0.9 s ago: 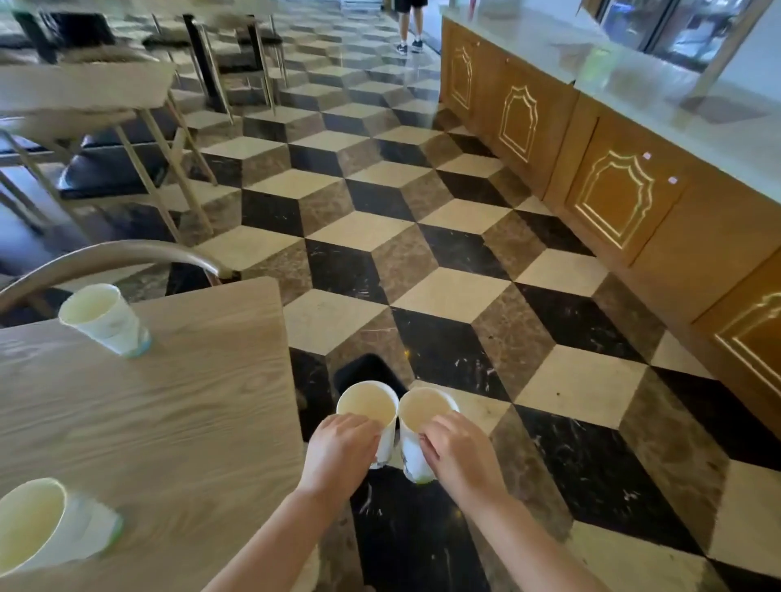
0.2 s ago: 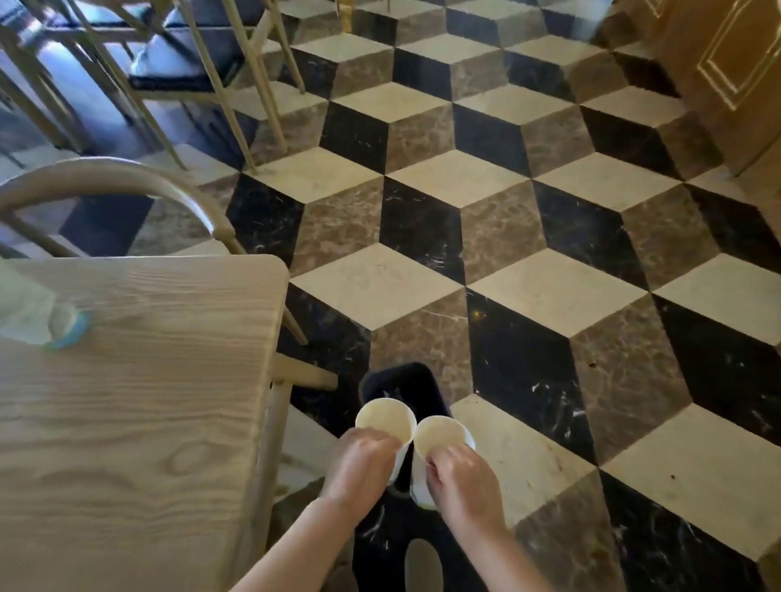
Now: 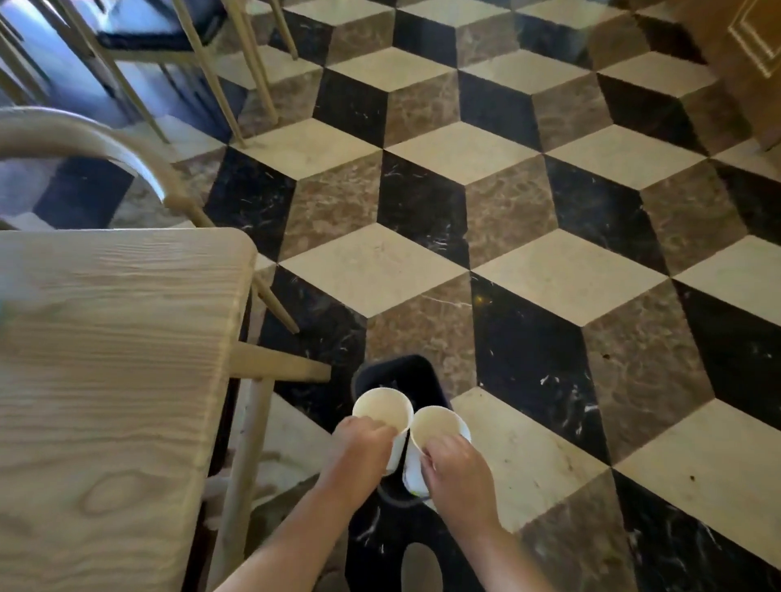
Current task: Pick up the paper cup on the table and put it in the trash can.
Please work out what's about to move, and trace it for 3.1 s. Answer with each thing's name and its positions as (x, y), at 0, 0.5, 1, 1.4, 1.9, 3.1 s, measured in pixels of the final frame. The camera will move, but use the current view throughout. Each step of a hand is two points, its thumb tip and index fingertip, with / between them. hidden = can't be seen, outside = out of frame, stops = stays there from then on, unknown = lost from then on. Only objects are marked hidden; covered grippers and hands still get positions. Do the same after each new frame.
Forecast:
white paper cup: (384, 424) (388, 440) stops
white paper cup: outside outside outside outside outside (23, 390)
white paper cup: outside outside outside outside outside (263, 248)
left hand: (375, 465)/(379, 458) (375, 439)/(375, 422) (81, 566)/(40, 531) outside outside outside
right hand: (431, 476)/(433, 476) (410, 455)/(417, 445) (142, 475)/(145, 416) outside outside (219, 265)/(219, 267)

